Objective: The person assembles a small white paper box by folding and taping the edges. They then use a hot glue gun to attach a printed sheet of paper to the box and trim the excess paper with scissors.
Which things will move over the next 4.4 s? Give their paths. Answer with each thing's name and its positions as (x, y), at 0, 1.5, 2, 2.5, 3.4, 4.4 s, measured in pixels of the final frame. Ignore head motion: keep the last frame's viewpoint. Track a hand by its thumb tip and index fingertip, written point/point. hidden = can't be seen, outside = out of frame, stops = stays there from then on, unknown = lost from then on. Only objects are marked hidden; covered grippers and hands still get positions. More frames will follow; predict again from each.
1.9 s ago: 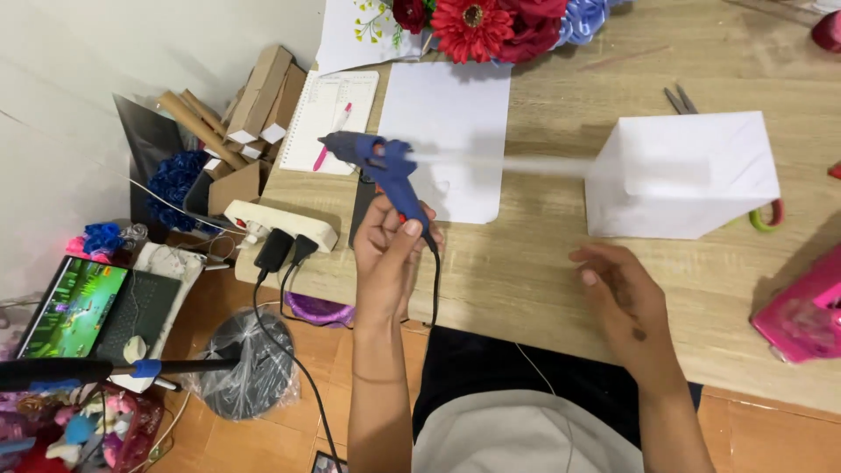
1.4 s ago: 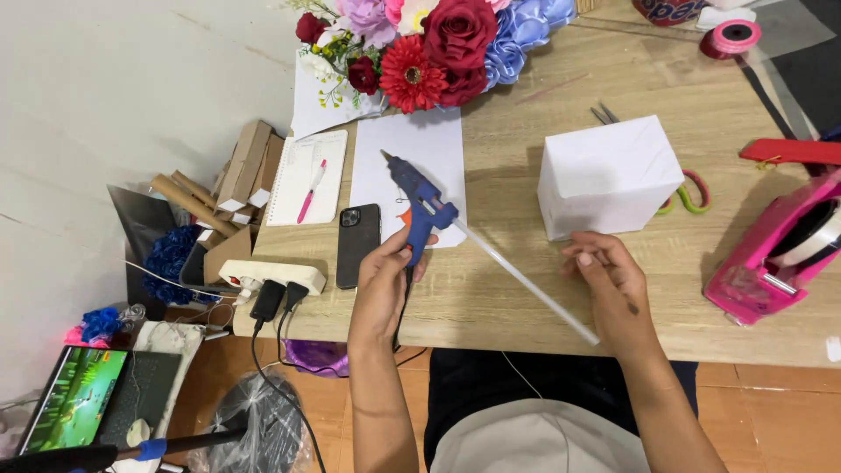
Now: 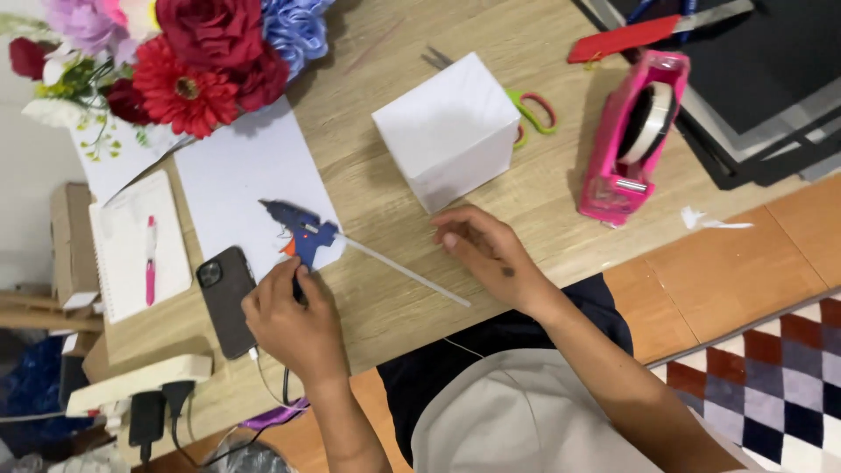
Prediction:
left hand: (305, 272)/(304, 263) (308, 264)/(292, 275) (295, 269)/(285, 275) (301, 265)/(296, 280) (294, 283)/(303, 295) (468, 201)/(432, 156)
right hand: (445, 237)/(430, 219) (448, 235)/(430, 220) (447, 235)/(429, 219) (449, 236)/(430, 220) (481, 229)/(464, 224) (661, 260)/(657, 257)

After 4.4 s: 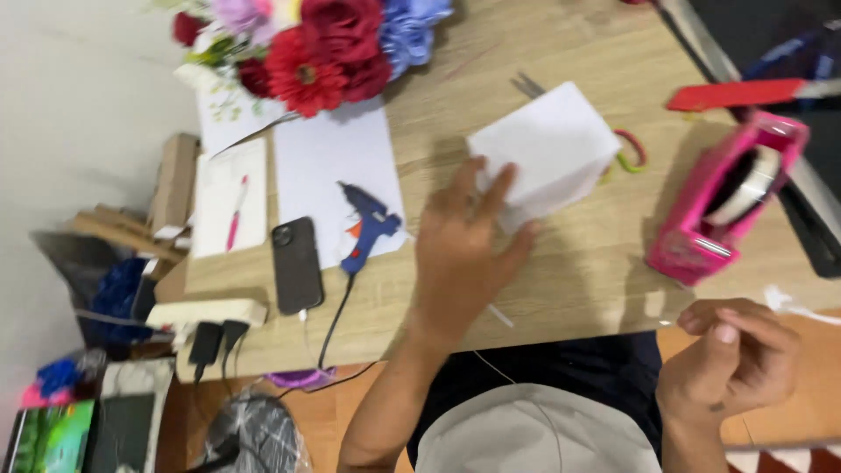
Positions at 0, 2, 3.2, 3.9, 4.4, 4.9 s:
white paper box: (545, 151) (545, 151) (545, 151) (545, 151) (545, 151) (508, 169)
printed sheet of paper: (234, 116) (223, 108) (629, 179) (663, 210) (680, 212) (641, 229)
left hand: (535, 218)/(511, 168) (414, 262)/(416, 264) (360, 256)/(354, 250) (357, 263)/(355, 263) (386, 272)/(368, 259) (527, 230)/(438, 170)
right hand: (727, 321)/(723, 318) (269, 137)/(286, 118) (729, 281)/(726, 339) (707, 277)/(706, 330) (705, 282)/(702, 331) (626, 299)/(651, 342)

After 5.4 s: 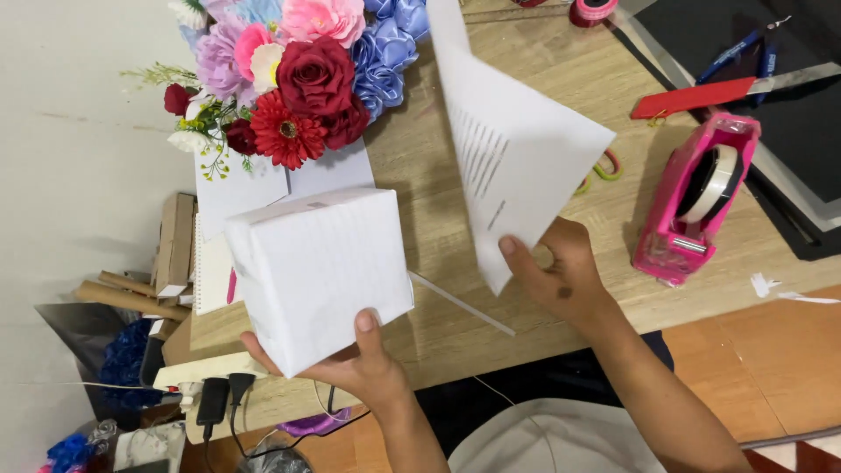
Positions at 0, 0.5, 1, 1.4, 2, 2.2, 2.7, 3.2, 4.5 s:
white paper box: (322, 276) (356, 270) (440, 208) (502, 209) (512, 186) (523, 188) (507, 175) (499, 166) (489, 180)
printed sheet of paper: (506, 151) (517, 192) (543, 222) (543, 222) (427, 180) (435, 176) (434, 201) (496, 246) (492, 250)
left hand: (359, 309)/(249, 338) (412, 343)/(322, 318) (455, 258)/(352, 202) (511, 255)/(417, 194) (494, 265)/(456, 213) (506, 254)/(467, 207) (459, 269)/(450, 260) (458, 239)/(442, 209) (460, 257)/(436, 215)
right hand: (512, 240)/(508, 251) (519, 258)/(515, 269) (519, 302)/(534, 363) (560, 232)/(551, 227) (578, 197)/(577, 144) (541, 230)/(593, 144) (520, 240)/(556, 163) (518, 242)/(548, 174) (509, 234)/(547, 156)

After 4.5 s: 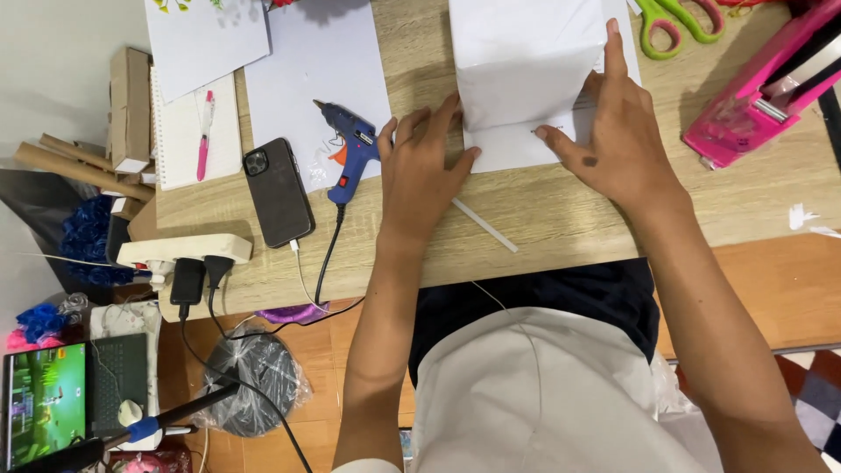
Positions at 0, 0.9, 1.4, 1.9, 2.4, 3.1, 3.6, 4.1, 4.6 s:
blue hot glue gun: (356, 137) (356, 137) (356, 137) (362, 137) (372, 149) stops
left hand: (474, 153)/(455, 96) (470, 154)/(452, 98) (447, 136)/(426, 102) (374, 164)/(344, 158) (382, 185)/(354, 186) (385, 203)/(363, 207) (383, 208)/(353, 190) (373, 214)/(350, 193) (368, 208)/(354, 197)
right hand: (537, 130)/(614, 25) (535, 140)/(583, 55) (538, 140)/(566, 82) (546, 140)/(566, 77) (547, 140)/(566, 78) (545, 139)/(588, 59) (545, 136)/(578, 67) (545, 137)/(581, 82) (547, 138)/(573, 70)

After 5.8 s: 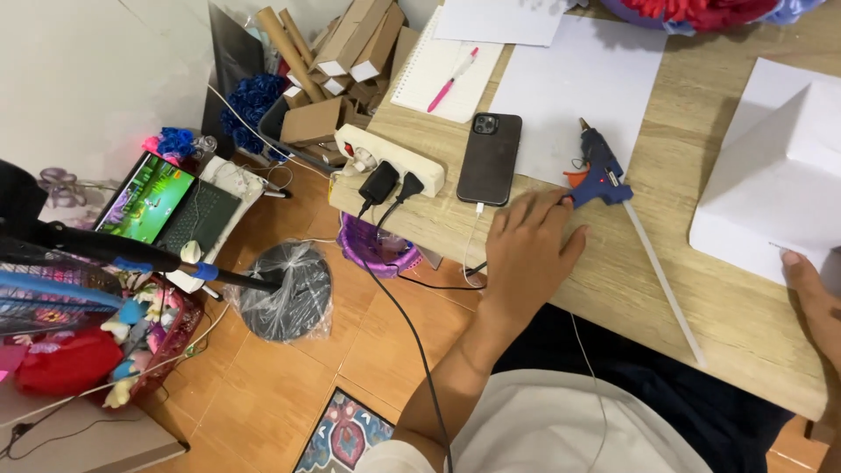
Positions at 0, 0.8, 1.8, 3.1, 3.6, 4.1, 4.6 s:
white paper box: (782, 168) (782, 168) (792, 152) (759, 92) stops
printed sheet of paper: (742, 246) (742, 246) outside (779, 305) (816, 273) (831, 339) outside
left hand: (580, 226)/(568, 202) (582, 221)/(581, 197) (763, 202)/(784, 157) (746, 373)/(789, 382) (690, 298)/(722, 264) (705, 377)/(727, 350) (784, 329)/(797, 291)
right hand: (786, 251)/(777, 240) (800, 249)/outside (828, 255)/outside outside outside unknown

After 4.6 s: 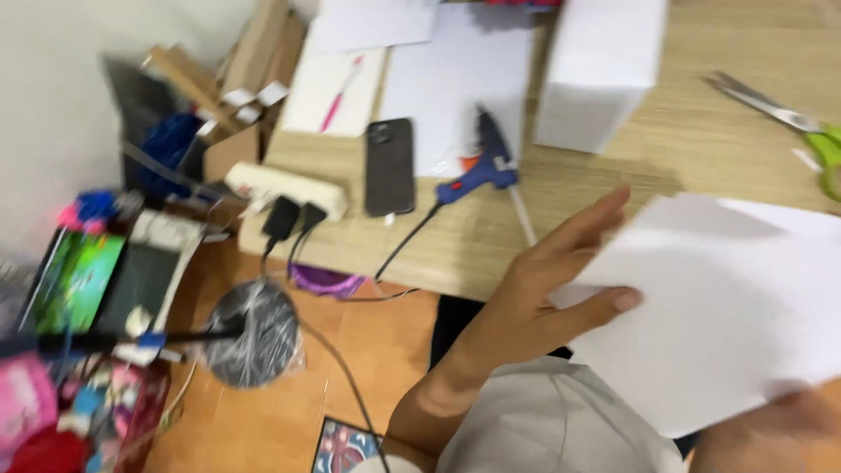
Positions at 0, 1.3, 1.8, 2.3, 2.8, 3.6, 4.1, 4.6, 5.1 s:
printed sheet of paper: (716, 302) (712, 296) (705, 309) (703, 314) (705, 313) (674, 258) (686, 232) (651, 254) (664, 258)
left hand: (633, 300)/(643, 258) (688, 294)/(674, 271) (673, 292)/(663, 285) (671, 299)/(654, 295) (666, 297)/(636, 307) (685, 198)/(652, 194) (680, 179)/(655, 181) (682, 187)/(662, 179) (689, 197)/(676, 186)
right hand: (821, 338)/outside (749, 317)/(819, 269) (737, 324)/(790, 277) (741, 328)/(787, 281) (744, 328)/(788, 281) (708, 276)/(730, 233) (677, 274)/(693, 231) (689, 222)/(736, 177) (753, 170)/(758, 151)

